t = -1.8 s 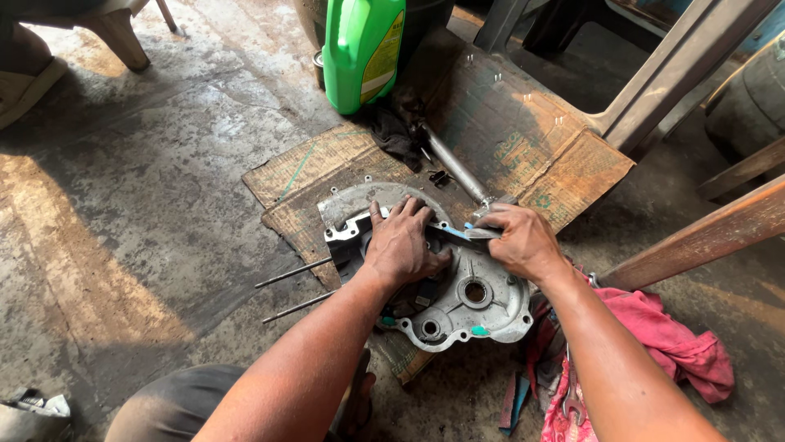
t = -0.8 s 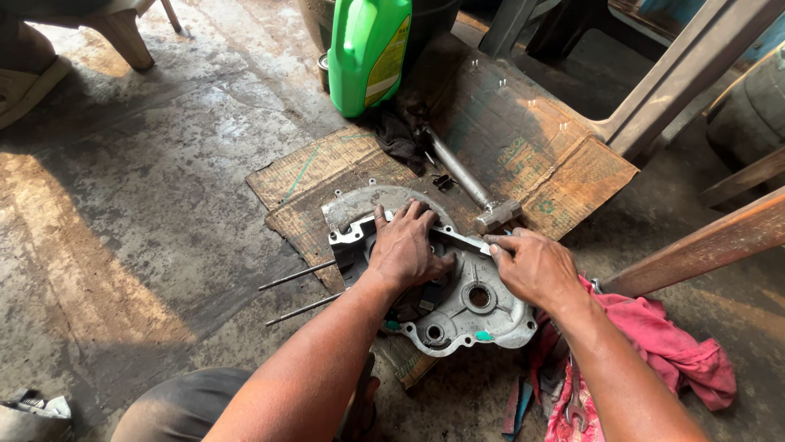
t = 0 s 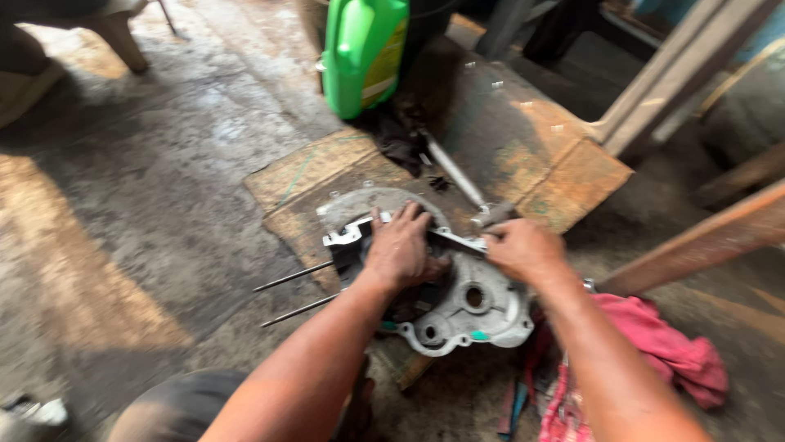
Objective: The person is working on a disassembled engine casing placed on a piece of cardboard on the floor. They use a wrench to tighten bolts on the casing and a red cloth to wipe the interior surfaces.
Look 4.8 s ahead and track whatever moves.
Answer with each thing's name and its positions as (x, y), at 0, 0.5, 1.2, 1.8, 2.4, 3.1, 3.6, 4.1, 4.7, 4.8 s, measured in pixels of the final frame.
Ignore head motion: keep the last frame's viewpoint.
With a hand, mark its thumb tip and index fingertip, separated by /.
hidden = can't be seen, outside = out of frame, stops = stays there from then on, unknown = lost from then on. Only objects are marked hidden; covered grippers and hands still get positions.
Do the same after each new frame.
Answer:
small flat metal scraper blade: (483, 242) (475, 243) (458, 243) (447, 236) (470, 244) (557, 284) (535, 285) (530, 290) (494, 339) (515, 319)
left hand: (442, 264)/(423, 216) (448, 261)/(426, 215) (447, 264)/(428, 218) (447, 265)/(430, 216) (445, 263)/(426, 219) (443, 246)/(455, 237) (397, 175)/(381, 165) (478, 273)/(482, 240) (479, 260)/(482, 239) (471, 260)/(478, 242)
right hand: (482, 240)/(483, 233) (480, 241)/(484, 236) (466, 249)/(465, 238) (458, 235)/(455, 228) (467, 243)/(472, 235) (552, 291)/(563, 291) (540, 289)/(535, 278) (538, 297)/(527, 284) (499, 348)/(498, 320) (508, 333)/(516, 313)

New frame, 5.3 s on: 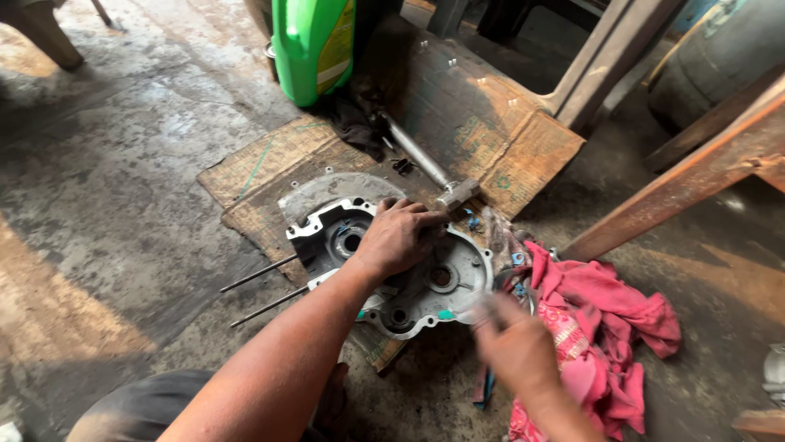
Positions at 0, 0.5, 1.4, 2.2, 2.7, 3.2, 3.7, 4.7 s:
grey metal engine casing: (392, 259) (392, 259) (387, 260) (391, 222) (425, 194) (426, 220) (486, 155) (426, 235)
left hand: (439, 234)/(445, 217) (358, 125)/(351, 98) (283, 170)/(277, 190) (227, 173)/(258, 162) (288, 81)/(323, 87) (309, 167)/(336, 163) (279, 141)/(333, 132) (363, 257)/(340, 280)
right hand: (474, 306)/(483, 291) (521, 279)/(521, 272) (464, 290)/(481, 283) (534, 275)/(542, 227) (545, 245)/(541, 231) (531, 256)/(529, 233) (638, 200)/(668, 175) (459, 138)/(462, 115)

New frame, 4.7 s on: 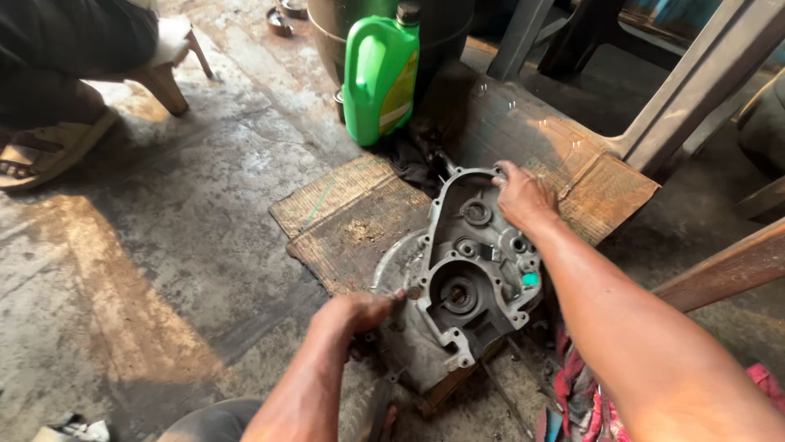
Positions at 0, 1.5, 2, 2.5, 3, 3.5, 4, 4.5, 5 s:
small flat metal scraper blade: hidden (462, 340) (462, 335) (456, 330) (471, 327) (461, 328) (455, 327) (467, 323) (457, 325)
left hand: (402, 291)/(377, 312) (416, 253)/(385, 239) stops
right hand: (499, 180)/(502, 158) (468, 344)/(474, 351) (466, 346)/(467, 339) (463, 335)/(468, 336) (473, 329)/(480, 337) (464, 332)/(472, 332) (455, 333)/(459, 327) (470, 326)/(479, 331) (457, 328)/(465, 328)

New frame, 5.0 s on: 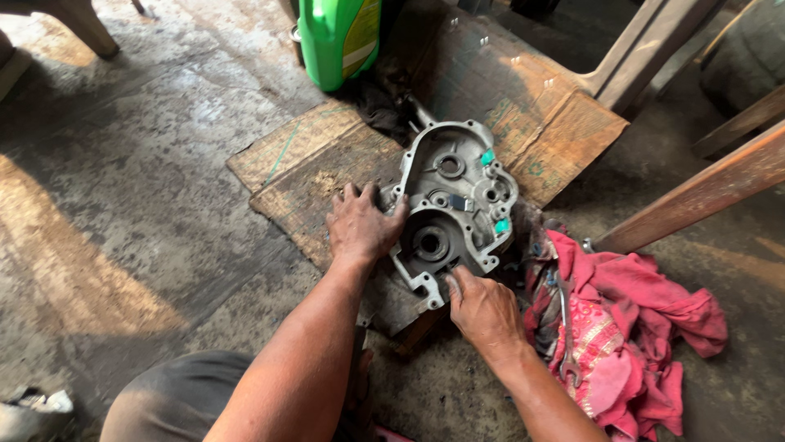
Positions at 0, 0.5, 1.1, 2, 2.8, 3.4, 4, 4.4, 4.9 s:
small flat metal scraper blade: (449, 277) (466, 275) (472, 282) (466, 280) (475, 248) (463, 277) (475, 298) (474, 298) (460, 292)
left hand: (405, 205)/(372, 189) (406, 204)/(372, 189) (407, 203)/(373, 188) (407, 206)/(373, 190) (421, 261)/(392, 193) (424, 284)/(412, 197) (427, 299)/(416, 193) stops
right hand: (449, 281)/(457, 280) (470, 280)/(473, 271) (472, 288)/(479, 287) (467, 285)/(474, 291) (479, 248)/(483, 251) (472, 289)/(477, 286) (478, 306)/(488, 309) (482, 302)/(491, 304) (462, 303)/(463, 304)

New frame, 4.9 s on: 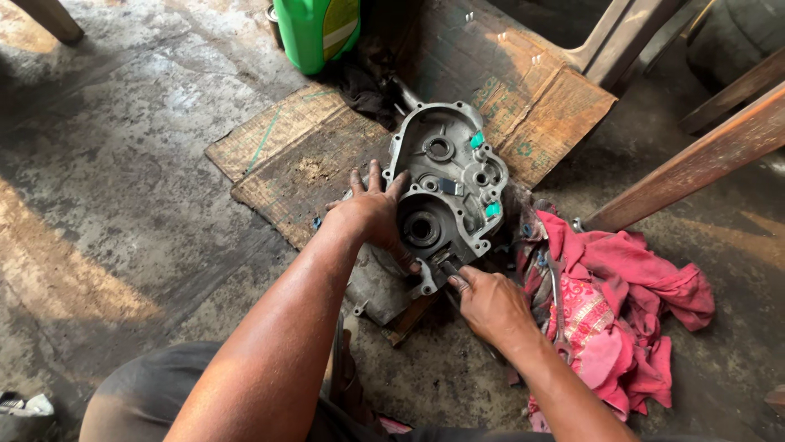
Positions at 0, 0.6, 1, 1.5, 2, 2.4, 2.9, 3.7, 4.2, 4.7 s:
small flat metal scraper blade: (450, 270) (457, 273) (454, 270) (448, 263) (460, 257) (453, 262) (452, 272) (445, 271) (446, 275) (449, 283)
left hand: (412, 277)/(403, 171) (416, 276)/(407, 170) (412, 275)/(404, 169) (411, 275)/(403, 168) (410, 274)/(401, 169) (407, 275)/(405, 169) (393, 276)/(407, 170) stops
right hand: (453, 281)/(454, 282) (459, 276)/(466, 276) (450, 282)/(456, 282) (455, 269)/(462, 271) (462, 272)/(463, 242) (460, 271)/(455, 255) (460, 275)/(463, 271) (452, 273)/(454, 275) (458, 273)/(460, 274) (456, 287)/(458, 282)

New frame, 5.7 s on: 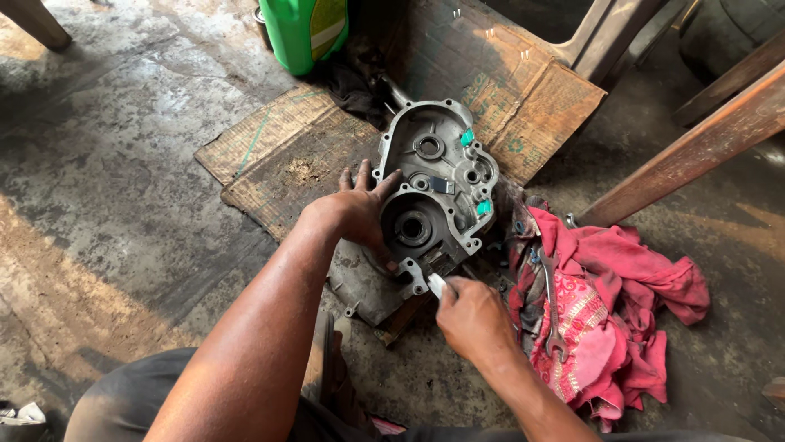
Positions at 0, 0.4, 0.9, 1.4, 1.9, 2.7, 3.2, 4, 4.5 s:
right hand: (446, 285)/(443, 287) (447, 287)/(444, 284) (444, 286)/(443, 273) (440, 279)/(439, 263) (454, 286)/(460, 287) (448, 281)/(456, 286) (446, 284)/(454, 287) (447, 286)/(453, 285) (447, 279)/(455, 280)

